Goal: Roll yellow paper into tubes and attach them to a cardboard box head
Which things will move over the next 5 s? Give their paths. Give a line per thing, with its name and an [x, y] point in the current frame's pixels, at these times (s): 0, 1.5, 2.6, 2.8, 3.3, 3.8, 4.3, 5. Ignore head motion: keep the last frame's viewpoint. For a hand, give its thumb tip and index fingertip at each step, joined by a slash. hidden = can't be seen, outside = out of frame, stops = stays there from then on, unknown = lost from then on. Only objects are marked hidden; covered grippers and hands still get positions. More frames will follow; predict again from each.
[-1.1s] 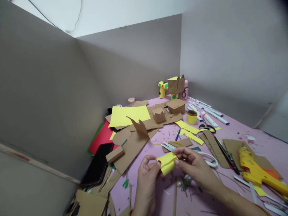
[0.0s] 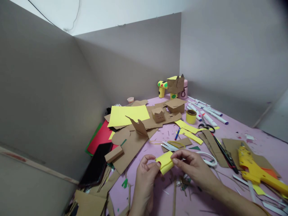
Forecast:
yellow paper tube: [165, 163] [170, 163] [172, 166] [172, 166] [171, 167] [173, 165] [172, 163] [172, 169]
left hand: [161, 162]/[154, 160] [165, 164]/[158, 162] [165, 162]/[158, 159] [165, 162]/[158, 160] [164, 163]/[156, 159] [168, 166]/[160, 164] [164, 160]/[163, 172] [167, 166]/[165, 176]
right hand: [172, 159]/[171, 162] [176, 149]/[176, 148] [176, 153]/[176, 149] [176, 153]/[176, 149] [175, 153]/[175, 152] [175, 158]/[175, 151] [175, 156]/[176, 147] [173, 155]/[173, 152]

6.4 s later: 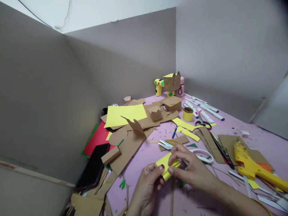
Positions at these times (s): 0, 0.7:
left hand: [165, 165]/[164, 174] [160, 163]/[159, 167]
right hand: [169, 168]/[169, 168] [172, 156]/[175, 163]

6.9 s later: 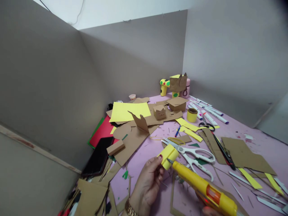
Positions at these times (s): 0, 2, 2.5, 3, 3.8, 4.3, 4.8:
yellow paper tube: [168, 156] [168, 155] [171, 158] [173, 159] [175, 159] [170, 157] [157, 148]
yellow hot glue gun: hidden [250, 160] [263, 167] stops
left hand: [164, 157]/[161, 161] [165, 155]/[162, 161] [169, 158]/[165, 169] [174, 162]/[171, 172] [176, 164]/[173, 174] [168, 157]/[165, 167] [157, 149]/[154, 156]

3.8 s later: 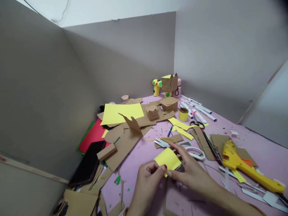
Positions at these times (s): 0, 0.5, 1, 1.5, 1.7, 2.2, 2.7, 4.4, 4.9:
yellow paper tube: [167, 161] [162, 159] [150, 150] [152, 152] [152, 152] [152, 157] [152, 156] [152, 153] [151, 154]
brown cardboard strip: [171, 140] [171, 140] [171, 140] [169, 140] [172, 140] [157, 149] [159, 149] [164, 146] [161, 148]
left hand: [167, 166]/[165, 177] [160, 159]/[157, 170] [149, 152]/[146, 158] [149, 154]/[147, 156] [150, 154]/[148, 156] [152, 156]/[151, 159] [152, 156]/[149, 158] [148, 156]/[148, 157] [148, 155]/[147, 156]
right hand: [169, 169]/[169, 145] [181, 146]/[180, 155] [184, 151]/[182, 151] [178, 138]/[176, 140] [181, 137]/[181, 139] [169, 151]/[172, 153] [167, 154]/[171, 155] [171, 152]/[174, 154] [172, 155]/[175, 158]

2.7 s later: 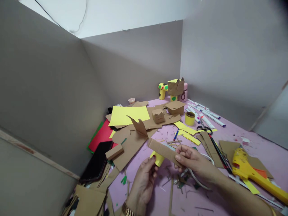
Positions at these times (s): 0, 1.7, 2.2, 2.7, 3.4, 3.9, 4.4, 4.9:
yellow paper tube: [158, 158] [158, 155] [156, 155] [158, 152] [159, 155] [159, 155] [163, 158] [169, 160]
brown cardboard strip: [165, 151] [170, 148] [167, 150] [160, 156] [166, 147] [163, 151] [181, 140] [185, 143]
left hand: [157, 157]/[155, 160] [153, 158]/[153, 158] [154, 157]/[152, 158] [155, 159]/[152, 159] [155, 158]/[154, 158] [154, 159]/[154, 158] [158, 160]/[157, 162] [166, 162]/[164, 171]
right hand: [173, 156]/[177, 158] [177, 155]/[180, 157] [178, 158]/[181, 161] [175, 162]/[175, 168] [180, 156]/[178, 157] [178, 159]/[176, 163] [192, 144]/[187, 141] [177, 159]/[180, 168]

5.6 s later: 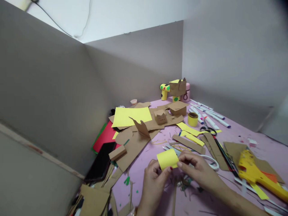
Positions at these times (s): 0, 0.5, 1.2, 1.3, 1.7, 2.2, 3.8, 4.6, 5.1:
left hand: [171, 167]/[172, 166] [167, 163]/[168, 157] [166, 162]/[170, 165] [167, 163]/[171, 166] [165, 165]/[169, 168] [166, 166]/[168, 168] [168, 163]/[169, 167] [163, 165]/[166, 170] [170, 170]/[172, 174]
right hand: [178, 162]/[180, 170] [178, 159]/[177, 163] [176, 163]/[173, 165] [177, 161]/[174, 165] [175, 162]/[174, 170] [177, 162]/[172, 163] [179, 157]/[176, 166] [180, 159]/[175, 161] [177, 165]/[178, 177]

